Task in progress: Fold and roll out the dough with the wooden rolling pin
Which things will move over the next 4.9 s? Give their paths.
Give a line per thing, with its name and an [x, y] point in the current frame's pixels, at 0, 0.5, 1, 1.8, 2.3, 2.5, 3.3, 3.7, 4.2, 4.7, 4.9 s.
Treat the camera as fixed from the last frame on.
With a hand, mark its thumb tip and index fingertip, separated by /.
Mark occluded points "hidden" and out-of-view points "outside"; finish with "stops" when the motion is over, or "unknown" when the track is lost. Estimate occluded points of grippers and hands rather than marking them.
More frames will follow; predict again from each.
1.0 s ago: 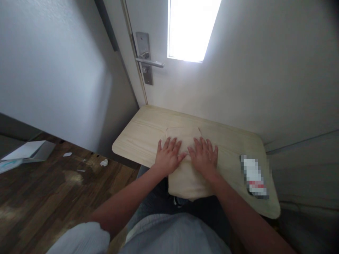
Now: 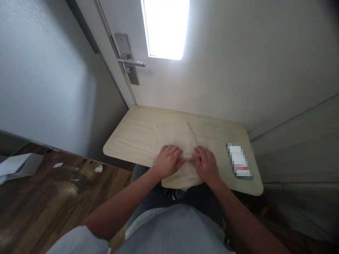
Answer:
wooden rolling pin: [186, 157] [196, 156] [198, 151] [191, 142] [191, 149] [190, 140] [186, 129] [188, 139] [190, 144] [185, 128] [183, 125]
left hand: [185, 160]/[182, 155] [185, 161]/[184, 156] [193, 153]/[191, 143] [189, 135]/[187, 128] [191, 152]/[188, 139] [189, 138]/[186, 128] [183, 118]/[182, 116] [186, 134]/[184, 127] [186, 143]/[184, 133] [183, 117]/[181, 113] [182, 111]/[180, 113]
right hand: [194, 155]/[195, 149] [207, 153]/[204, 152] [201, 149]/[202, 145] [195, 132]/[198, 129] [194, 149]/[198, 139] [192, 134]/[196, 128] [190, 116]/[193, 118] [192, 133]/[194, 131] [191, 150]/[196, 140] [187, 121]/[190, 118] [186, 117]/[187, 117]

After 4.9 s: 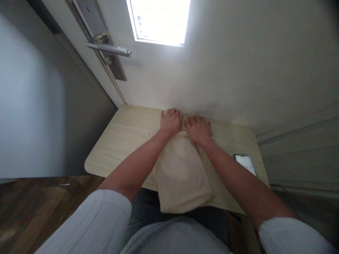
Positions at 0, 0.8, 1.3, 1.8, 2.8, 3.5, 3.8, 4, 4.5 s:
wooden rolling pin: [184, 133] [195, 190] [213, 166] [219, 174] [247, 218] stops
sheet of pale dough: [181, 170] [181, 170] [181, 170] [179, 170] [180, 172] [179, 172] [179, 172] [178, 173] [180, 188]
left hand: [183, 115]/[180, 116] [189, 147]/[185, 136] [150, 142]/[147, 140] [154, 136]/[153, 136] [163, 137]/[160, 136] unknown
right hand: [187, 122]/[188, 120] [190, 154]/[194, 145] [210, 145]/[214, 142] [184, 133]/[187, 131] [178, 135]/[181, 138] [182, 135]/[185, 138] [185, 133]/[186, 135] [182, 129]/[185, 131] [200, 141]/[201, 140]

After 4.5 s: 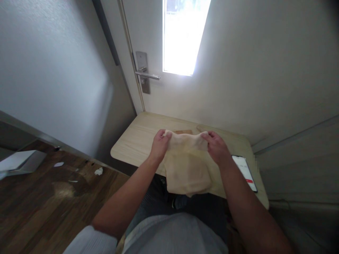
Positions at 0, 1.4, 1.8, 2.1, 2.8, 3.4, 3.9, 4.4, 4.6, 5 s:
wooden rolling pin: [216, 143] [216, 143] [216, 143] [216, 143] [216, 143] [216, 143] [211, 134] [187, 148] [188, 139] [187, 134]
sheet of pale dough: [186, 162] [187, 164] [186, 170] [185, 168] stops
left hand: [171, 133]/[170, 134] [174, 152]/[170, 151] [172, 152]/[168, 153] [170, 149]/[169, 149] [174, 145]/[172, 146] [182, 157]/[181, 145] [173, 154]/[171, 143] [185, 152]/[184, 142] [185, 142]/[184, 136] [186, 127]/[182, 129]
right hand: [202, 134]/[202, 135] [206, 146]/[206, 149] [202, 151]/[204, 155] [199, 147]/[200, 150] [192, 143]/[193, 146] [188, 154]/[189, 143] [211, 140]/[212, 138] [191, 160]/[194, 149] [191, 148]/[195, 140] [191, 133]/[195, 129]

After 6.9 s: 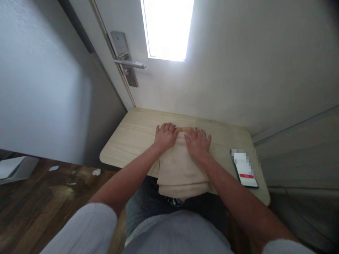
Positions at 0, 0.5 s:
wooden rolling pin: [181, 140] [174, 152]
left hand: [178, 132]/[176, 129] [172, 159]/[169, 154]
right hand: [187, 136]/[192, 130] [181, 143]/[184, 135]

